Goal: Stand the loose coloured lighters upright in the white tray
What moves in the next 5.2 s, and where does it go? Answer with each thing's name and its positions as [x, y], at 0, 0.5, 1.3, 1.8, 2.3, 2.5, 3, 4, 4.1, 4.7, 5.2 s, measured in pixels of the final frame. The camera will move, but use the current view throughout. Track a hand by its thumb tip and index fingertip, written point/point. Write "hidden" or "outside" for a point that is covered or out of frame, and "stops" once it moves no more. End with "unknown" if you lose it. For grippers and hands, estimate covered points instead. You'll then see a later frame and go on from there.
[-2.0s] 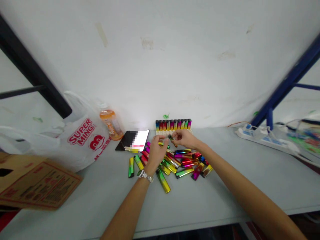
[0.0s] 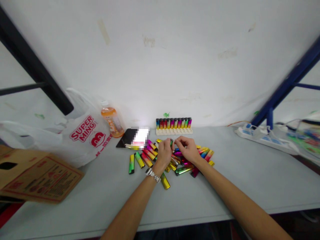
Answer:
green and gold lighter: [171, 143] [170, 143] [160, 124] [157, 127] stops
left hand: [170, 138]/[172, 150] [169, 137]/[171, 148] [156, 140]/[158, 145] [159, 142]/[160, 148] [159, 143]/[160, 148] [157, 144]/[159, 147] [156, 142]/[157, 142] [174, 143]/[170, 149] [175, 143]/[170, 151] [172, 142]/[170, 150] [173, 140]/[168, 150]
right hand: [176, 142]/[176, 147] [175, 143]/[174, 144] [162, 124]/[162, 121] [157, 125]/[156, 124] [160, 129]/[157, 120] [162, 133]/[161, 131] [165, 142]/[168, 141] [178, 137]/[180, 144] [177, 140]/[179, 146] [175, 144]/[177, 149] [175, 144]/[178, 150]

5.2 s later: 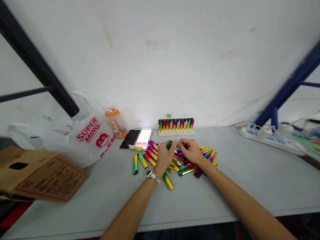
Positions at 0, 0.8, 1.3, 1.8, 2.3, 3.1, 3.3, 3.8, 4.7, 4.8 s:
green and gold lighter: [169, 145] [168, 145] [169, 147] [167, 141] [159, 127] stops
left hand: [176, 141]/[171, 151] [173, 142]/[171, 151] [165, 139]/[171, 152] unknown
right hand: [178, 144]/[181, 150] [178, 145]/[179, 150] [172, 149]/[169, 144] [168, 138]/[172, 134] [157, 124]/[163, 124] [156, 126]/[160, 127] [156, 127]/[160, 127] [159, 128]/[160, 125] [178, 128]/[176, 131] [180, 128]/[178, 132]

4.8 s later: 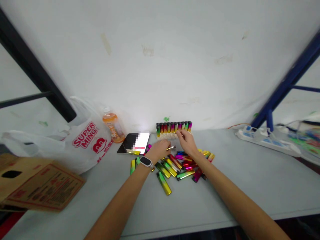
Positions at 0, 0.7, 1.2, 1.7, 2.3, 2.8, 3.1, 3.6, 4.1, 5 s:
silver and gold lighter: [171, 148] [162, 146] [162, 147] [162, 147] [162, 148] [163, 148] [166, 150] [163, 142] [157, 131] [157, 131]
left hand: [169, 149]/[170, 150] [168, 144]/[167, 153] [166, 146]/[165, 155] stops
right hand: [177, 132]/[176, 136] [174, 141]/[173, 148] [173, 143]/[172, 151] [172, 144]/[172, 151] [172, 145]/[171, 152] [171, 147]/[169, 149] [167, 155]/[163, 146] [165, 141]/[168, 139] [157, 132]/[159, 133] [158, 139]/[159, 127]

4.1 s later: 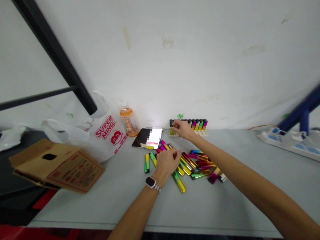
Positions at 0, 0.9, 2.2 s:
left hand: [180, 150]/[175, 159] [180, 151]/[176, 159] [154, 156]/[153, 167]
right hand: [171, 128]/[173, 129] [172, 135]/[173, 123] [147, 148]/[152, 144]

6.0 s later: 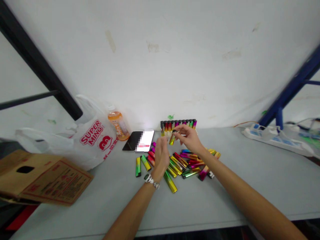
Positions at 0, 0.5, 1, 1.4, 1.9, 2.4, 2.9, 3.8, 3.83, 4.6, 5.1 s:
silver and gold lighter: [173, 137] [166, 128] stops
silver and gold lighter: hidden hidden hidden hidden [165, 148] [172, 140] [183, 140] [182, 144] stops
left hand: [164, 139]/[170, 142] [167, 145]/[170, 151] [164, 143]/[167, 150] [160, 144]/[165, 150] [156, 144]/[161, 149] [159, 141]/[164, 147] [168, 139]/[173, 146] [174, 142]/[176, 150] stops
right hand: [174, 134]/[174, 131] [167, 127]/[166, 125] [166, 126]/[165, 125] [169, 131]/[165, 124] [164, 148]/[170, 147] [172, 136]/[174, 138] [179, 139]/[179, 145] [178, 144]/[179, 152] stops

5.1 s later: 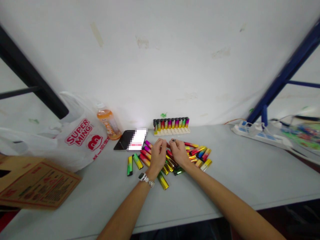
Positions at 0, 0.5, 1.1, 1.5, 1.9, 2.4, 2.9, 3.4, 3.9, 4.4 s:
silver and gold lighter: [173, 141] [168, 132] [163, 125] stops
magenta and gold lighter: hidden hidden hidden hidden hidden [176, 149] [177, 149] [169, 138] [175, 136] [176, 140]

